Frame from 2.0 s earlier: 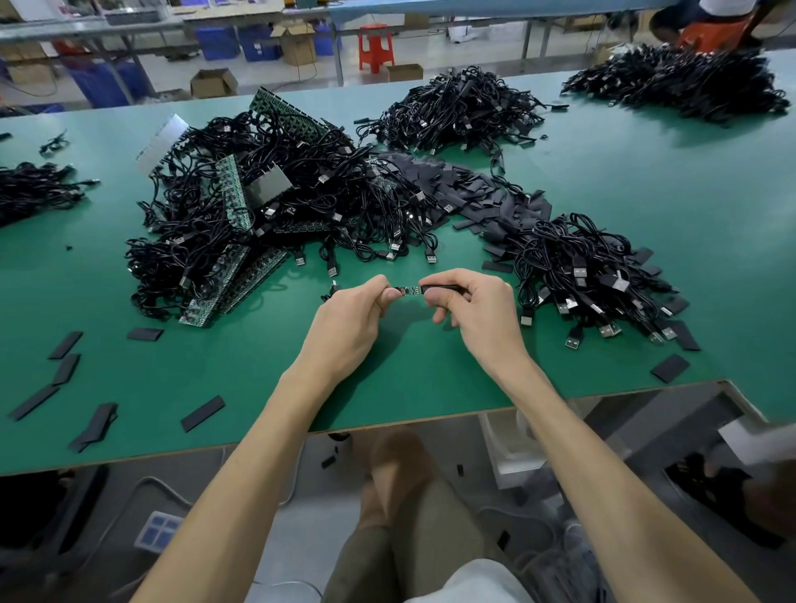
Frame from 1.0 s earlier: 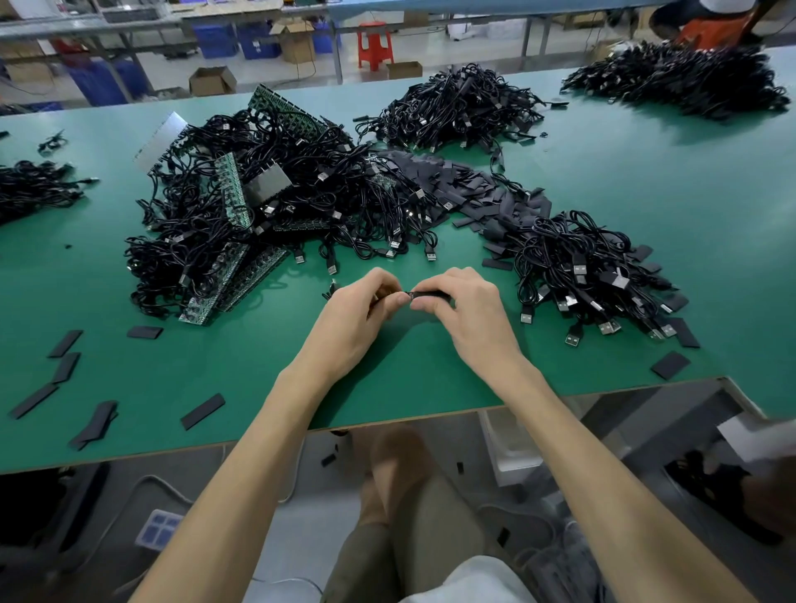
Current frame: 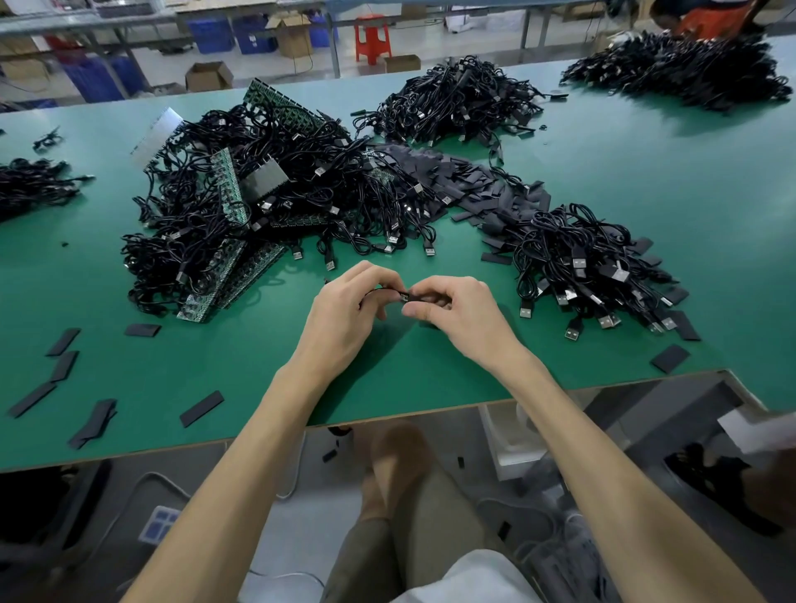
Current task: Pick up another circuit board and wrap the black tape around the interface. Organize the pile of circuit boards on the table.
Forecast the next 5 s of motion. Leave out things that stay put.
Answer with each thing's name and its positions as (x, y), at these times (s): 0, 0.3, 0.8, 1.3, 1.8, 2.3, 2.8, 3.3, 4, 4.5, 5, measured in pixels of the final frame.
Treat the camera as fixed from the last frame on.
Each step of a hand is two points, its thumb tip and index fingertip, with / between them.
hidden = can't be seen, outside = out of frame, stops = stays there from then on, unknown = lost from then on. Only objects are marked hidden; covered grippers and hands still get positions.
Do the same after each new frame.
black USB cable with small circuit board: (379, 296) (384, 294) (376, 289) (378, 298) (374, 295) (376, 296) (386, 296) (387, 295) (408, 288) (472, 241) (526, 248)
flat black tape sleeve: (427, 298) (429, 297) (431, 289) (428, 297) (422, 287) (424, 285) (427, 288) (429, 286) (460, 242) (492, 195) hidden
left hand: (390, 291)/(398, 291) (386, 291)/(399, 290) (392, 287)/(394, 281) (397, 297)/(399, 293) (397, 293)/(397, 291) (399, 292)/(399, 288) (401, 294)/(401, 292) (401, 293)/(402, 288) (388, 292)/(394, 284) (478, 220)/(480, 213) (529, 231)/(527, 232)
right hand: (402, 310)/(405, 301) (405, 302)/(406, 301) (410, 296)/(412, 288) (405, 302)/(407, 290) (409, 296)/(412, 284) (412, 294)/(413, 285) (411, 294)/(408, 288) (415, 292)/(410, 284) (461, 260)/(468, 237) (439, 286)/(434, 276) (442, 302)/(440, 310)

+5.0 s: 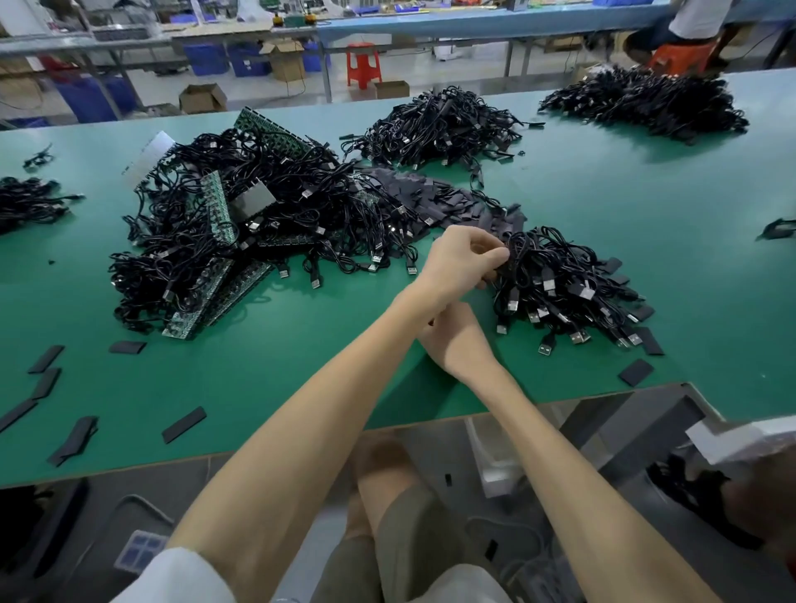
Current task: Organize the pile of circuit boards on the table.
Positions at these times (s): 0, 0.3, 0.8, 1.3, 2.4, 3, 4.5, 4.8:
green circuit board strip with black cables: (218, 208) (218, 208) (211, 206) (228, 210) (363, 317) (400, 292) (429, 250) (448, 224)
left hand: (501, 252)/(501, 253) (372, 261)/(382, 249) (242, 234)/(201, 214) (227, 239)/(228, 234) (336, 322)/(352, 292) (290, 315)/(264, 262) (278, 310)/(276, 271) (265, 331)/(288, 283)
right hand: (422, 319)/(420, 326) (411, 309)/(406, 298) (412, 306)/(406, 296) (411, 305)/(405, 296) (384, 314)/(390, 295) (434, 289)/(434, 271) (409, 268)/(407, 230) (426, 239)/(413, 229)

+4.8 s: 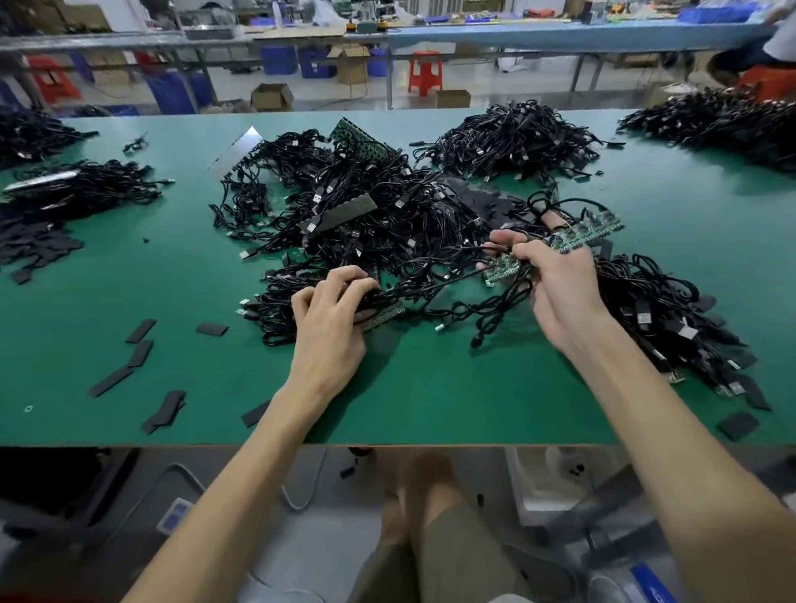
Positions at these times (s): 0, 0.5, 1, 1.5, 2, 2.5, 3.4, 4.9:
green circuit board strip with black cables: (552, 247) (503, 265) (528, 279) (515, 295) (524, 296) (508, 303) (509, 301) (458, 271)
left hand: (340, 330)/(368, 286) (392, 308)/(368, 306) (364, 292)/(368, 284) (377, 304)/(376, 304) (374, 298)/(365, 300) (367, 305)/(356, 301) (380, 311)/(368, 293) (324, 284)/(336, 294)
right hand: (514, 257)/(500, 245) (465, 277)/(446, 272) (488, 289)/(475, 271) (481, 296)/(487, 258) (480, 291)/(485, 282) (456, 328)/(458, 302) (462, 310)/(465, 278) (452, 313)/(450, 268)

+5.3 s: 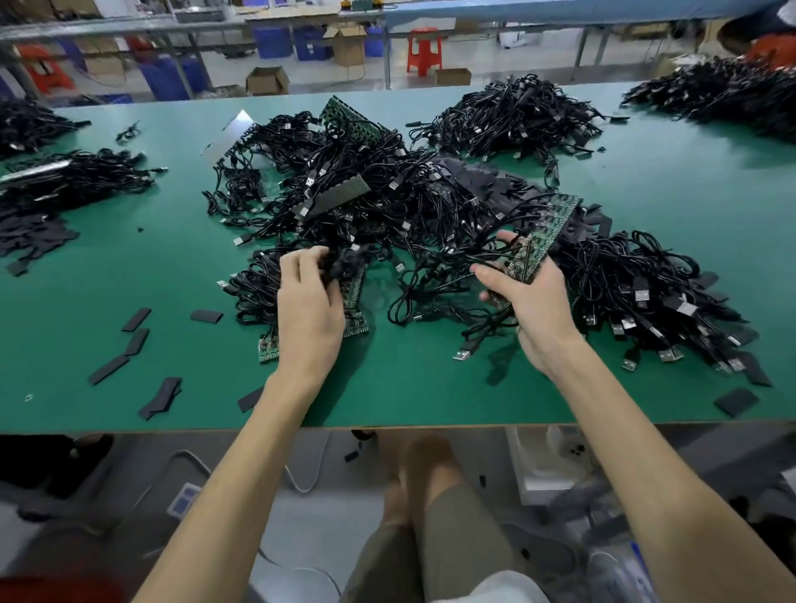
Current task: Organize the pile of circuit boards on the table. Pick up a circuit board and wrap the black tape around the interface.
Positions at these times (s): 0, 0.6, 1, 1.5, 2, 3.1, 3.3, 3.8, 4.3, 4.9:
green circuit board strip with black cables: (535, 246) (527, 263) (491, 282) (493, 286) (499, 290) (541, 281) (525, 258) (482, 211) (416, 276) (381, 319)
green circuit board strip with tangled cable bundle: (313, 334) (276, 324) stops
black USB cable with small circuit board: hidden hidden hidden hidden hidden (365, 316) (379, 364) (387, 397) (367, 375) (458, 424)
left hand: (333, 283)/(323, 252) (323, 305)/(344, 282) (393, 244)/(400, 223) (465, 230)/(470, 230) (482, 241)/(477, 241) (324, 236)/(332, 250) (430, 303)/(426, 318) (483, 346)/(468, 352) (430, 304)/(437, 303) (532, 378)/(529, 389)
right hand: (476, 270)/(495, 238) (503, 246)/(471, 247) (483, 254)/(433, 269) (465, 265)/(426, 308) (467, 271)/(432, 310) (536, 269)/(494, 268) (524, 253)/(493, 247) (448, 200)/(436, 218) (446, 287)/(444, 290) (543, 299)/(527, 280)

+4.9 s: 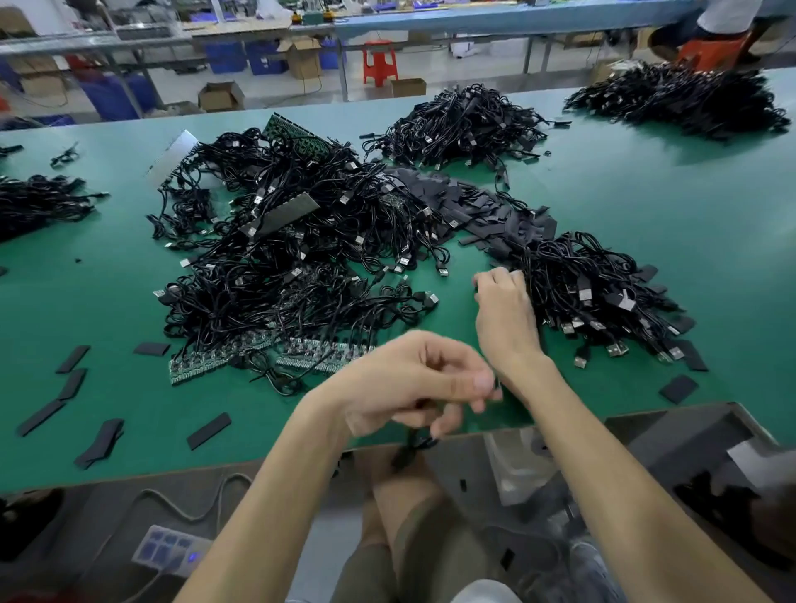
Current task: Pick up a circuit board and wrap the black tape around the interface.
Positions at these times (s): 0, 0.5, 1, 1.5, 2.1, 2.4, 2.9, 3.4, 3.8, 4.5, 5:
black USB cable with small circuit board: (417, 441) (387, 368) (379, 386) (379, 389) (379, 390) (379, 390) (380, 392) (385, 380) stops
flat black tape sleeve: hidden (473, 290) (455, 299) (460, 297) (456, 299) (457, 299) (457, 300) (461, 300) (457, 305) stops
left hand: (487, 387)/(484, 398) (403, 273)/(407, 284) (414, 299)/(423, 283) (412, 308)/(432, 290) (408, 306)/(432, 290) (409, 307)/(431, 296) (421, 312)/(430, 302) (430, 311)/(433, 306) (425, 312)/(426, 305) (422, 305)/(426, 305) (427, 311)/(432, 312)
right hand: (500, 303)/(483, 284) (486, 290)/(469, 273) (452, 303)/(440, 287) (460, 303)/(444, 292) (457, 307)/(441, 294) (455, 305)/(444, 294) (445, 306)/(440, 296) (447, 304)/(443, 297) (439, 315)/(438, 302) (436, 313)/(436, 303) (442, 312)/(436, 310)

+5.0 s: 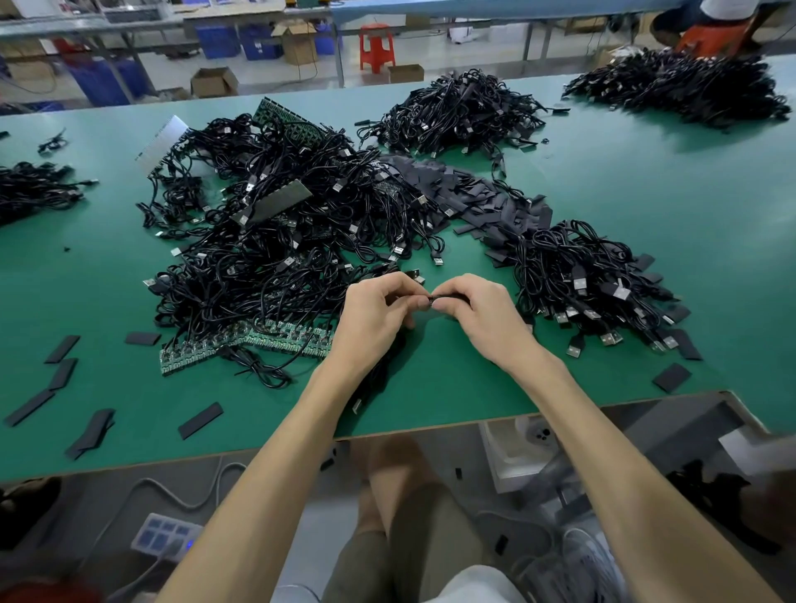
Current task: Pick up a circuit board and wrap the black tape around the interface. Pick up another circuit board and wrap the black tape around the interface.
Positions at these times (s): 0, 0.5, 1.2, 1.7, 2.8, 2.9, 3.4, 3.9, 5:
green circuit board strip with black cables: (294, 337) (294, 337) (294, 337) (294, 337) (294, 337) (294, 337) (294, 337) (294, 337) (316, 324)
black USB cable with small circuit board: (379, 366) (381, 364) (380, 363) (381, 362) (419, 339) (425, 338) (480, 261) (541, 249) hidden
flat black tape sleeve: (449, 298) (447, 298) (445, 294) (446, 291) (469, 264) (465, 267) (473, 173) hidden hidden
left hand: (421, 301)/(426, 302) (419, 299)/(422, 296) (418, 293)/(418, 299) (416, 296)/(416, 302) (420, 328)/(422, 316) (426, 328)/(426, 323) (477, 236)/(479, 232) (534, 239)/(540, 226) (359, 330)/(367, 308)
right hand: (437, 301)/(431, 300) (431, 303)/(428, 298) (427, 302)/(431, 282) (433, 299)/(437, 290) (483, 256)/(469, 261) (480, 258)/(464, 264) (455, 280)/(445, 286) (462, 299)/(452, 302) (442, 293)/(437, 286)

